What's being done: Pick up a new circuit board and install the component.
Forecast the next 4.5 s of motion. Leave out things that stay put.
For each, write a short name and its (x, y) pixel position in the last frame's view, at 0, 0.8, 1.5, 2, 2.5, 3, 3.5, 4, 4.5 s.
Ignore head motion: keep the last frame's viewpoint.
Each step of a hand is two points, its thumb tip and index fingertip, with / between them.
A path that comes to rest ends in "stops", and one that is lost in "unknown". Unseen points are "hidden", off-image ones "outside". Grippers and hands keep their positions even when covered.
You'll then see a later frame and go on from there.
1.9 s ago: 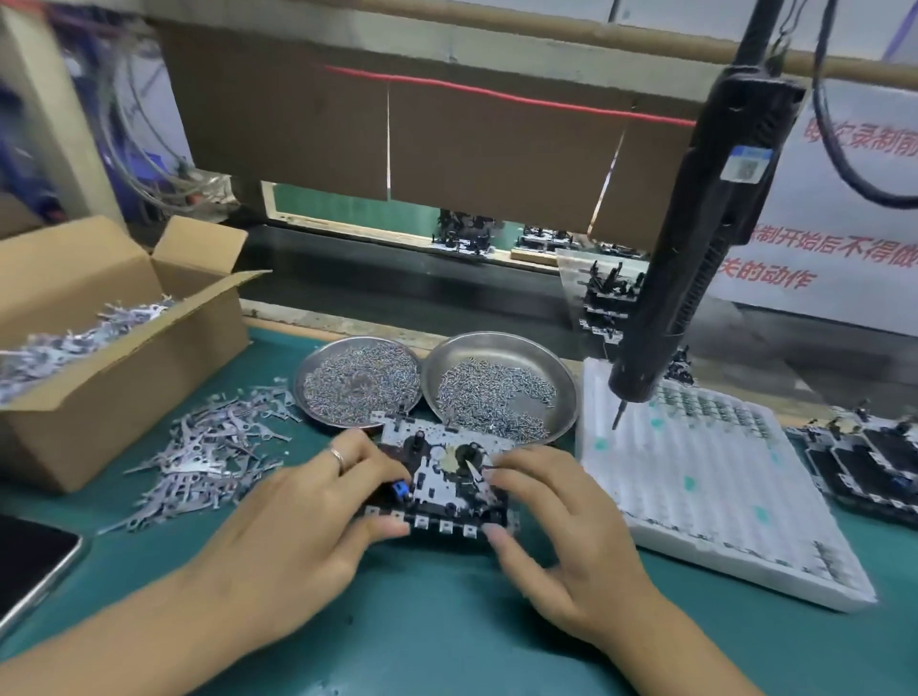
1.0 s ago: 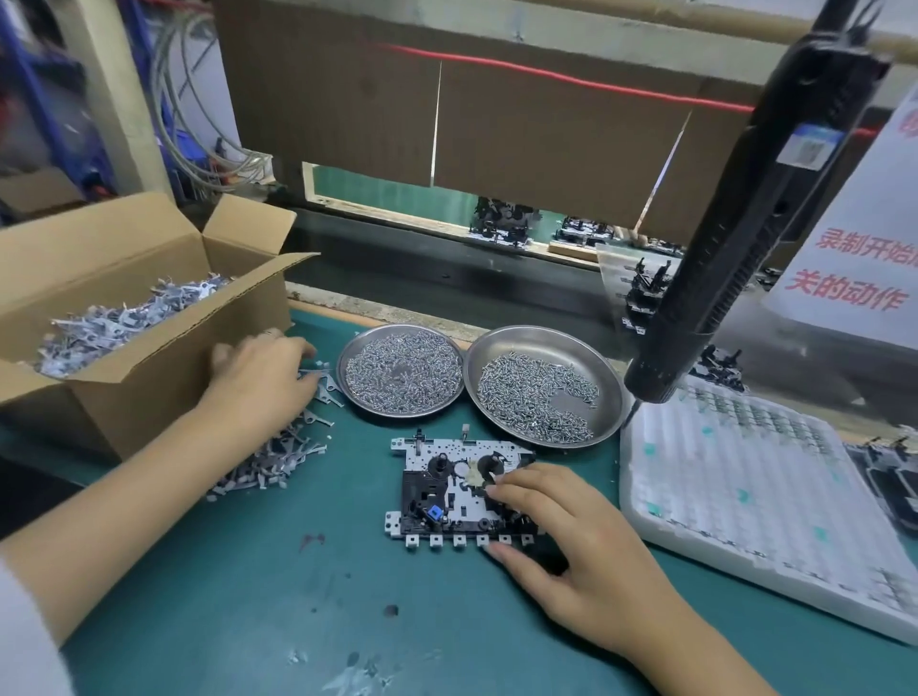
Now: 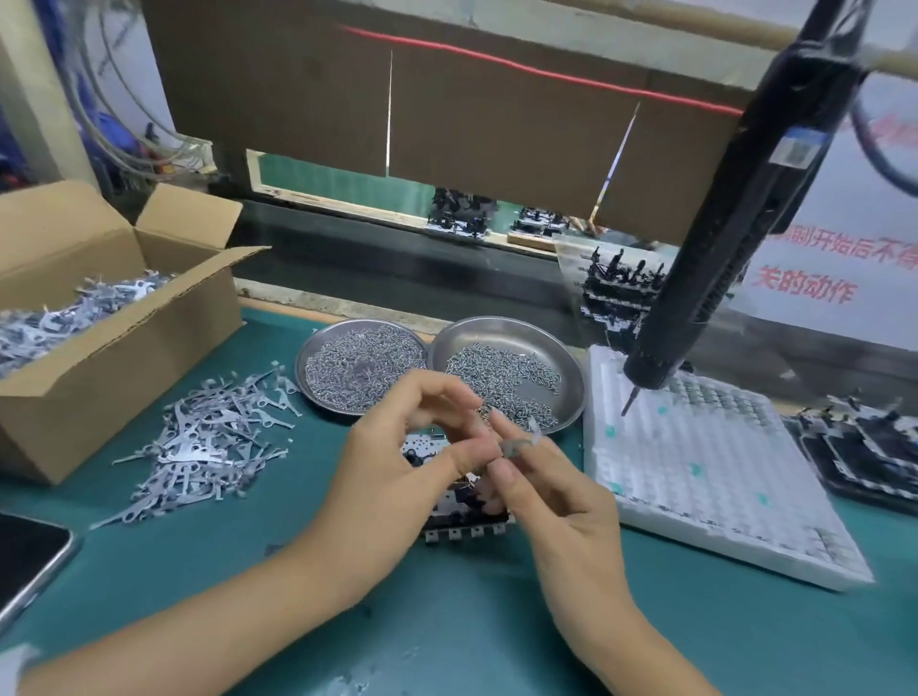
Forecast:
flat metal lever: (514, 442) (474, 458) (451, 485) (444, 503) (441, 514) (439, 514) (446, 510) stops
left hand: (501, 449)/(480, 406) (484, 464)/(480, 460) (454, 469)/(451, 482) (449, 489)/(437, 501) (447, 502)/(442, 496) (430, 505)/(433, 506) (448, 504)/(440, 500) (380, 386)/(372, 362) (379, 373)/(377, 377)
right hand: (484, 462)/(470, 434) (484, 459)/(468, 454) (467, 476)/(449, 459) (466, 498)/(447, 486) (464, 505)/(461, 504) (463, 504)/(460, 504) (490, 465)/(477, 471) (487, 468)/(476, 478) (495, 460)/(482, 465)

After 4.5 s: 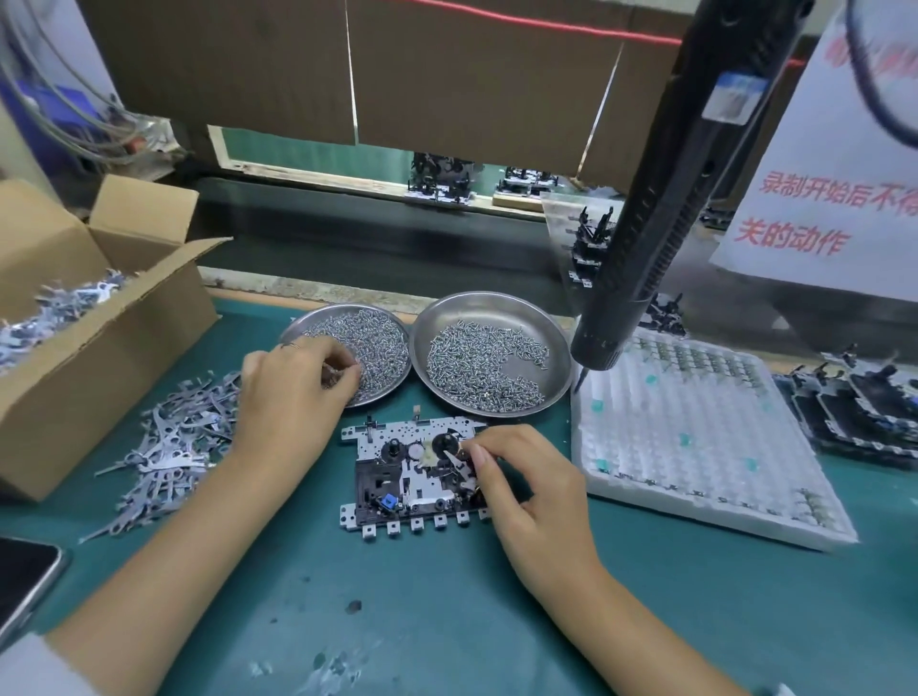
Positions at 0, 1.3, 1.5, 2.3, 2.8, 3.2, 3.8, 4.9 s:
left hand: (357, 362)/(355, 366) (414, 386)/(410, 364) (451, 408)/(441, 373) (462, 426)/(454, 393) (466, 431)/(462, 406) (465, 426)/(458, 405) (439, 405)/(450, 391) (446, 412)/(446, 394)
right hand: (475, 448)/(463, 453) (513, 374)/(499, 371) (480, 390)/(484, 371) (463, 425)/(463, 395) (464, 417)/(468, 387) (460, 416)/(469, 386) (760, 376)/(732, 367) (775, 358)/(739, 352)

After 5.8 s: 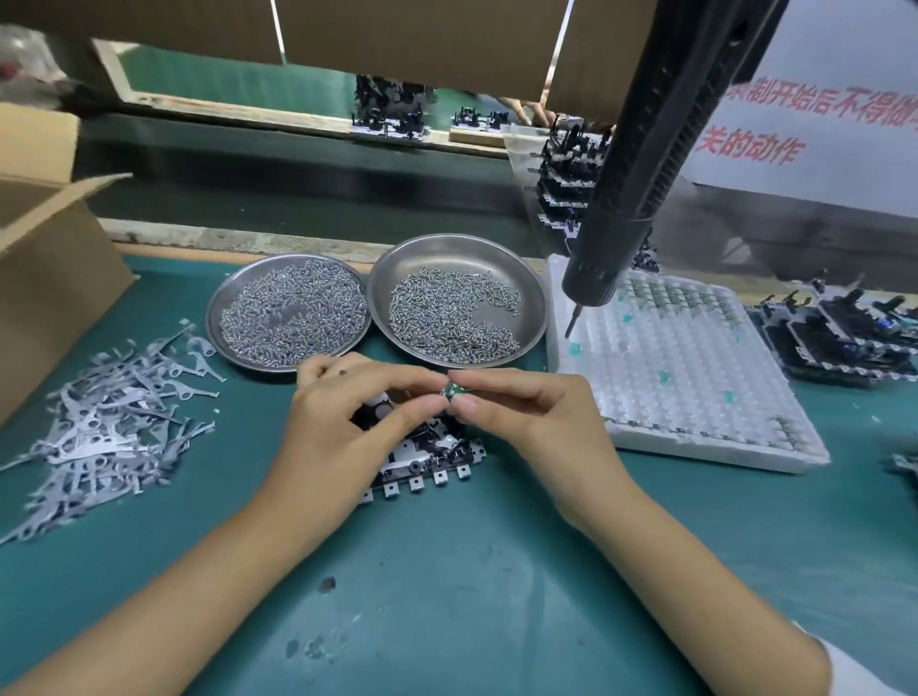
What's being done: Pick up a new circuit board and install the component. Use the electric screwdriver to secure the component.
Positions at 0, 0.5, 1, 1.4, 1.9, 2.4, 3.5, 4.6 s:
black electric screwdriver: (660, 129) (660, 129) (660, 129) (660, 129) (660, 129) (660, 129) (567, 161) (558, 197)
small green and silver component: (453, 389) (443, 394) (401, 432) (399, 453) (393, 455) (401, 457) hidden hidden
left hand: (453, 398)/(455, 379) (467, 400)/(454, 361) (406, 422)/(405, 385) (380, 401)/(397, 406) (398, 482)/(400, 440) (409, 481)/(408, 447) (404, 481)/(404, 452) (401, 481)/(400, 453)
right hand: (452, 405)/(447, 377) (451, 404)/(439, 378) (416, 440)/(402, 424) (399, 467)/(385, 455) (400, 468)/(387, 451) (449, 416)/(433, 393) (406, 241)/(428, 244) (399, 255)/(429, 240)

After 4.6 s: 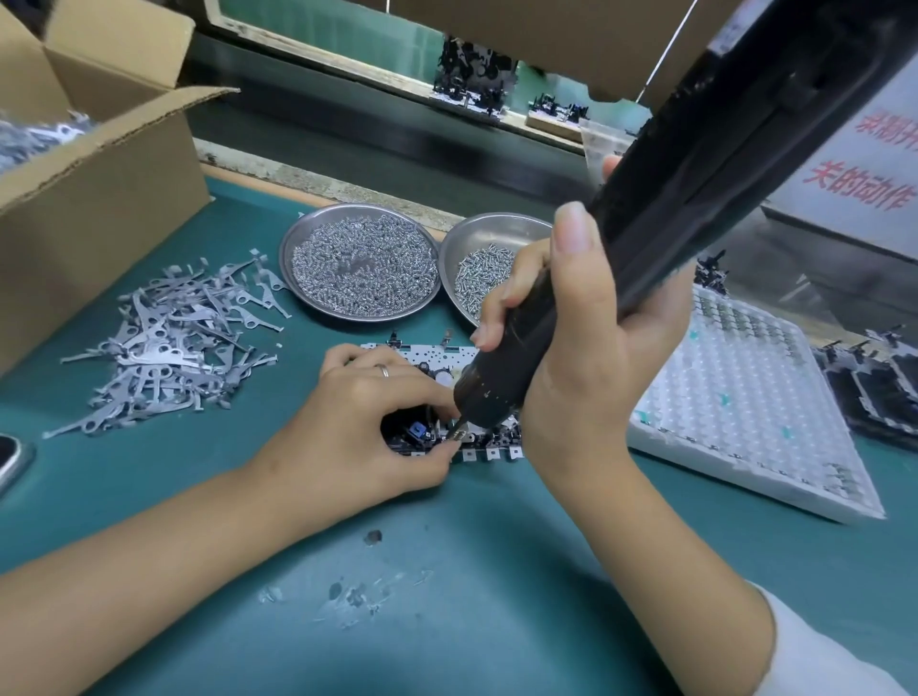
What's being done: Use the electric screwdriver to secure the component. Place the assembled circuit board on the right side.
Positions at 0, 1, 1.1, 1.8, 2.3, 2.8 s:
black and silver mechanism board: (448, 405) (451, 405) (452, 405) (459, 423) (855, 645) outside
black electric screwdriver: (674, 194) (654, 196) (660, 197) (878, 70) stops
left hand: (460, 450)/(461, 422) (459, 450)/(469, 420) (459, 450)/(469, 420) (373, 304)/(396, 277) (370, 320)/(386, 292) (384, 324)/(399, 294)
right hand: (555, 212)/(565, 207) (548, 206)/(564, 215) (560, 204)/(577, 210) (380, 480)/(384, 446) (723, 641)/(714, 621) outside/(895, 577)

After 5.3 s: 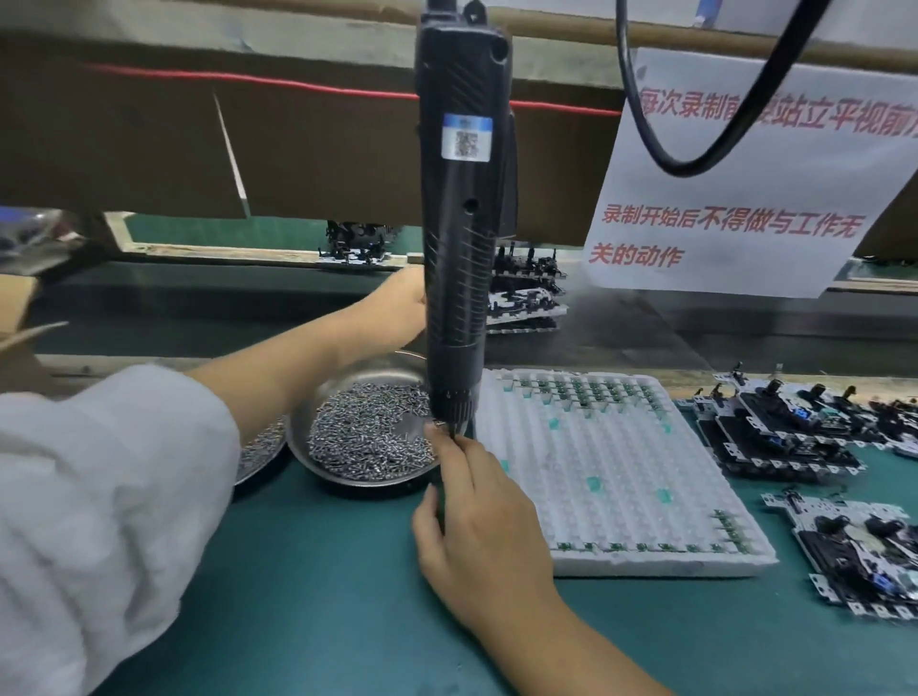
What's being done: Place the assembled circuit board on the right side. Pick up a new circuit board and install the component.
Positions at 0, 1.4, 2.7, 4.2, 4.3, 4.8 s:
black and silver mechanism board: (516, 304) (220, 639) (149, 692) stops
flat metal lever: hidden hidden (282, 561) (272, 640) (271, 643) (268, 657)
left hand: (448, 310)/(454, 323) (125, 518)/(113, 518) (235, 641)/(255, 513) (261, 643)/(250, 650) (260, 648)/(250, 655) (258, 662)/(241, 662)
right hand: (426, 503)/(424, 435) (287, 682)/(266, 630) (265, 587)/(272, 549) (301, 618)/(273, 614) (299, 627)/(272, 619) (291, 644)/(291, 635)

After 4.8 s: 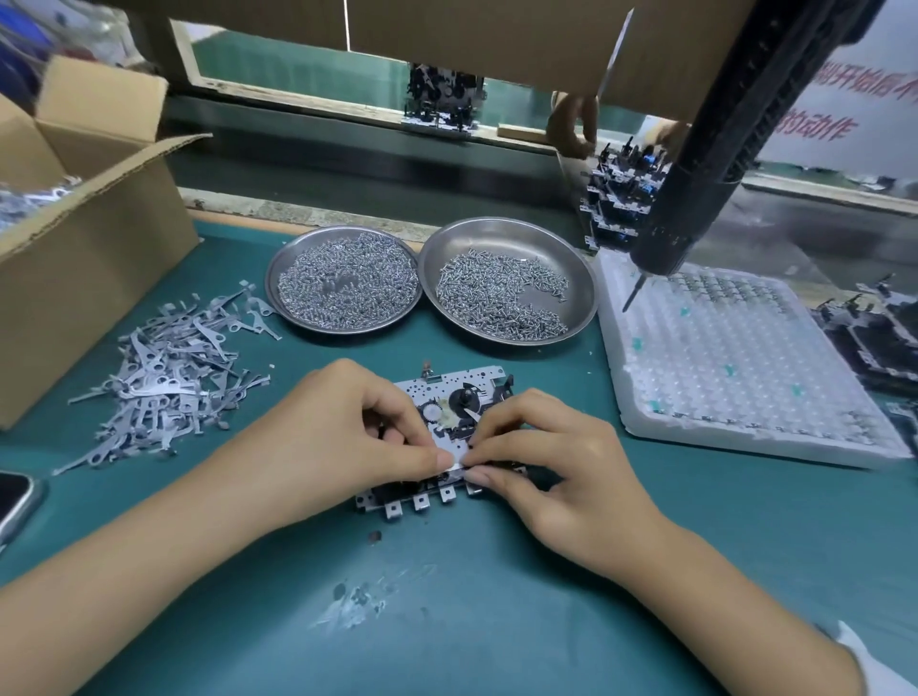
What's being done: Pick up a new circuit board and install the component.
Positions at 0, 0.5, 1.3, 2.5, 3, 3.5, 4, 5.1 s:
flat metal lever: (456, 466) (462, 464) (472, 498) stops
left hand: (471, 463)/(448, 463) (472, 471)/(452, 461) (442, 376)/(447, 360) (314, 257)/(314, 248) (342, 267)/(340, 255) (389, 288)/(390, 269) (367, 283)/(375, 265) (428, 315)/(436, 293)
right hand: (469, 461)/(467, 455) (487, 430)/(475, 433) (488, 435)/(479, 441) (475, 279)/(443, 271) (392, 289)/(373, 286) (385, 282)/(390, 254) (370, 274)/(368, 253) (446, 304)/(440, 287)

